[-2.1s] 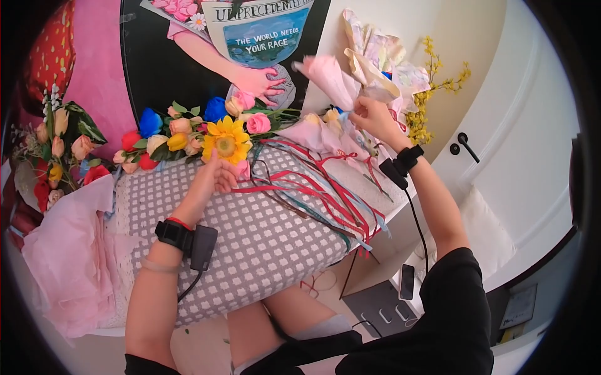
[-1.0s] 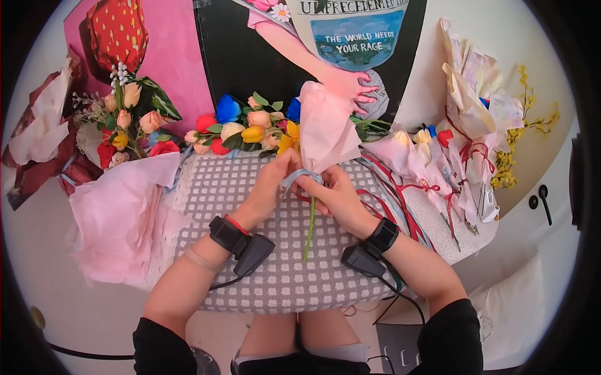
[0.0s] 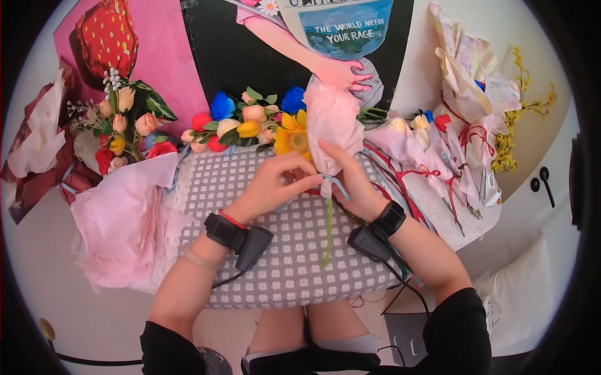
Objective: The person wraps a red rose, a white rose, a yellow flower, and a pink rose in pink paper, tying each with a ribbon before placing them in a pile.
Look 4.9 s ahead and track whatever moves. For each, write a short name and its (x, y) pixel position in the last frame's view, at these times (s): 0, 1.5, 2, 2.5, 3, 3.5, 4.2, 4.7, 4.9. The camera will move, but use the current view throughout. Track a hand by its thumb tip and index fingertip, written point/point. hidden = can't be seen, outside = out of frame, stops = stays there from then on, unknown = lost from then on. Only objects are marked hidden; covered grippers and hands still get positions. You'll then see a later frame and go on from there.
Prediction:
pink rose with green stem: (330, 202) (335, 203) (345, 199) (331, 194) (340, 179) (505, 158) (387, 226) (279, 220) (271, 212)
pink wrapping paper sheet: (333, 127) (331, 127) (349, 121) (350, 117) (366, 98) (547, 103) (388, 127) (295, 138) (300, 138)
light blue ribbon: (330, 181) (318, 182) (287, 148) (256, 182) (266, 182) (463, 181) (369, 164) stops
left hand: (313, 177)/(313, 178) (311, 178)/(307, 182) (221, 128)/(229, 134) (225, 130)/(232, 140) (264, 129)/(261, 137) (402, 84)/(379, 117) (312, 129)/(315, 155) (282, 210)/(283, 209) (277, 197)/(277, 198)
right hand: (326, 144)/(313, 138) (329, 142)/(312, 146) (345, 128)/(336, 148) (343, 127)/(332, 151) (353, 112)/(340, 118) (537, 103)/(524, 115) (383, 152)/(373, 167) (282, 161)/(273, 168) (288, 163)/(271, 160)

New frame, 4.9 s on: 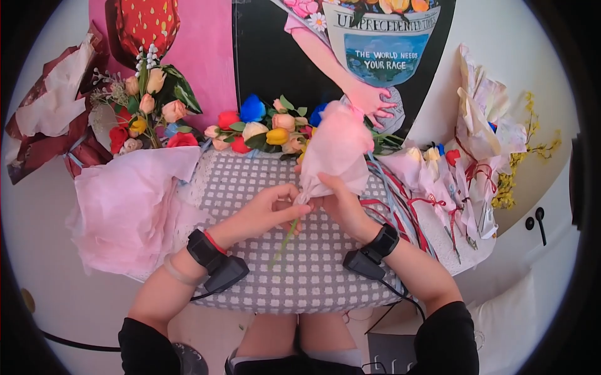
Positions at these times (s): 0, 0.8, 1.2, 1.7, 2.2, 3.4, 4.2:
pink rose with green stem: (297, 220) (276, 158) (254, 128) (188, 115) (199, 142) (374, 116) (389, 139)
pink wrapping paper sheet: (335, 155) (332, 147) (335, 129) (288, 176) (273, 205) (275, 206) (271, 211)
left hand: (306, 208)/(303, 208) (268, 164)/(276, 175) (241, 146)/(256, 161) (194, 131)/(213, 142) (222, 139)/(242, 146) (258, 173)/(268, 198) (261, 182)/(272, 196)
right hand: (321, 177)/(302, 171) (345, 170)/(331, 183) (357, 164)/(337, 167) (312, 182)/(301, 216) (306, 177)/(314, 185) (401, 126)/(402, 119) (302, 230)/(285, 218)

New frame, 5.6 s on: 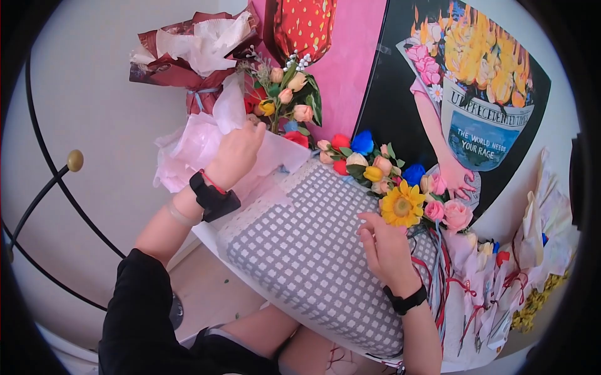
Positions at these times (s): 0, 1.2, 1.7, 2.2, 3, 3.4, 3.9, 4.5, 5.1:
pink wrapping paper sheet: (232, 111) (189, 116) (220, 145) (225, 149) stops
red and cream rose pair: (470, 241) (470, 241) (470, 241) (470, 241) (470, 241) (470, 241) (472, 238) (503, 222) (500, 198)
pink wrapping paper sheet: (464, 260) (464, 260) (464, 260) (464, 260) (464, 260) (464, 260) (467, 253) (493, 239) (503, 194)
red ribbon: (467, 287) (467, 287) (467, 287) (467, 287) (467, 287) (467, 287) (473, 280) (495, 277) (461, 248)
left hand: (244, 144)/(260, 125) (239, 135)/(245, 127) (237, 170)/(244, 144) (349, 136)/(357, 142) (401, 228)/(399, 238) (399, 235)/(398, 240) (397, 235)/(399, 238) (399, 237)/(398, 245) (405, 233)/(406, 254)
right hand: (365, 235)/(364, 218) (358, 240)/(356, 224) (354, 241)/(354, 229) (373, 233)/(374, 221) (402, 235)/(403, 221) (481, 273)/(489, 272) (470, 285)/(476, 287) (495, 280)/(499, 287) (457, 244)/(456, 244)

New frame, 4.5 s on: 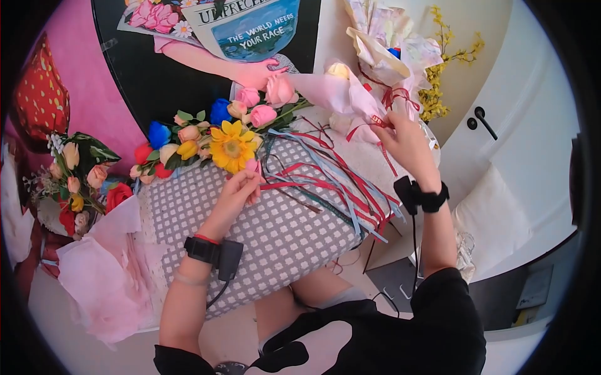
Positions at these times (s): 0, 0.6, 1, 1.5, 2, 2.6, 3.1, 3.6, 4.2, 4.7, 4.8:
red and cream rose pair: (339, 74) (318, 64) (279, 87) (259, 82) (315, 82) (318, 85) (319, 82) (360, 97) (317, 89) (307, 96) (304, 98)
pink wrapping paper sheet: (342, 96) (317, 59) (254, 103) (251, 104) (286, 95) (288, 93) (294, 98) (336, 106) (319, 125) (315, 125) (313, 126)
red ribbon: (374, 123) (316, 145) (275, 168) (270, 169) (271, 162) (277, 158) (277, 169) (285, 185) (310, 187) (298, 186) (295, 187)
left hand: (256, 177)/(263, 182) (256, 175)/(277, 184) (272, 190)/(275, 176) (278, 191)/(281, 181) (272, 188)/(279, 183) (269, 186)/(276, 181) (267, 185)/(277, 186) (292, 203)/(300, 202) (291, 205)/(291, 194) (281, 201)/(282, 192) (281, 202)/(281, 193)
right hand: (376, 127)/(386, 126) (308, 148)/(308, 144) (272, 179)/(278, 181) (284, 174)/(285, 163) (284, 167)/(289, 157) (293, 161)/(306, 156) (295, 175)/(296, 168) (299, 176)/(293, 166) (306, 165)/(304, 157) (292, 173)/(296, 159) (291, 175)/(295, 161)

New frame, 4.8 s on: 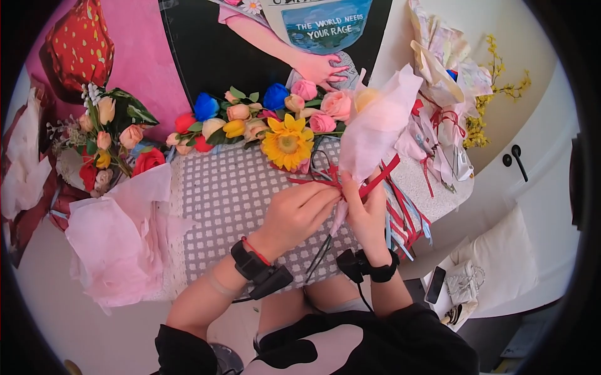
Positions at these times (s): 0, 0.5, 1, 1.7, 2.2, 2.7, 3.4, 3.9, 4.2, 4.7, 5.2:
red and cream rose pair: (370, 102) (399, 100) (372, 98) (389, 102) (371, 102) (396, 101) (397, 87) (376, 79) (371, 78) (329, 75) (331, 61)
pink wrapping paper sheet: (376, 131) (390, 128) (378, 126) (380, 131) (365, 131) (380, 126) (383, 114) (368, 109) (359, 106) (321, 100) (319, 86)
red ribbon: (349, 189) (351, 188) (351, 187) (345, 192) (342, 189) (312, 183) (312, 192) (314, 186) (372, 203) (433, 179) (431, 176)
left hand: (331, 201)/(335, 192) (324, 190)/(324, 181) (330, 197)/(335, 189) (330, 193)/(326, 188) (330, 196)/(331, 185) (307, 179)/(304, 175) (322, 205)/(327, 206) (331, 199)/(334, 198) (330, 190)/(338, 191) (314, 175)/(323, 177) (312, 175)/(321, 173)
right hand: (347, 176)/(352, 163) (361, 174)/(360, 164) (345, 176)/(352, 163) (350, 175)/(346, 171) (349, 172)/(346, 178) (353, 180)/(349, 176) (358, 165)/(354, 162) (340, 192)/(350, 175) (379, 188)/(380, 177) (436, 170)/(441, 169) (342, 145)/(353, 145)

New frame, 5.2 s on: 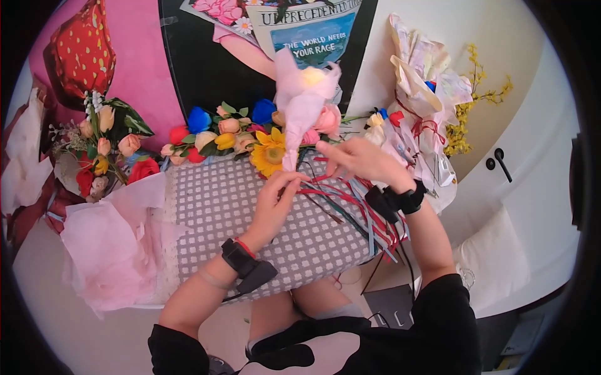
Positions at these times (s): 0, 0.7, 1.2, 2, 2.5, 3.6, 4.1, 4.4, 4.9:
red and cream rose pair: (313, 79) (302, 87) (315, 81) (289, 92) (284, 89) (230, 85) (236, 78) (248, 80) (313, 95)
pink wrapping paper sheet: (302, 101) (301, 96) (309, 105) (288, 92) (283, 97) (266, 122) (272, 105) (279, 110) (315, 164)
left hand: (297, 183)/(304, 180) (282, 173)/(278, 169) (284, 179)/(278, 176) (278, 172)/(281, 174) (267, 168)/(269, 166) (253, 155)/(252, 155) (250, 152)/(243, 144) (256, 157)/(250, 149) (275, 166)/(283, 164)
right hand: (323, 154)/(334, 154) (295, 149)/(277, 143) (284, 167)/(285, 147) (294, 155)/(285, 147) (289, 163)/(288, 152) (283, 173)/(281, 150) (299, 153)/(300, 140) (324, 134)/(330, 124) (294, 132)/(298, 122)

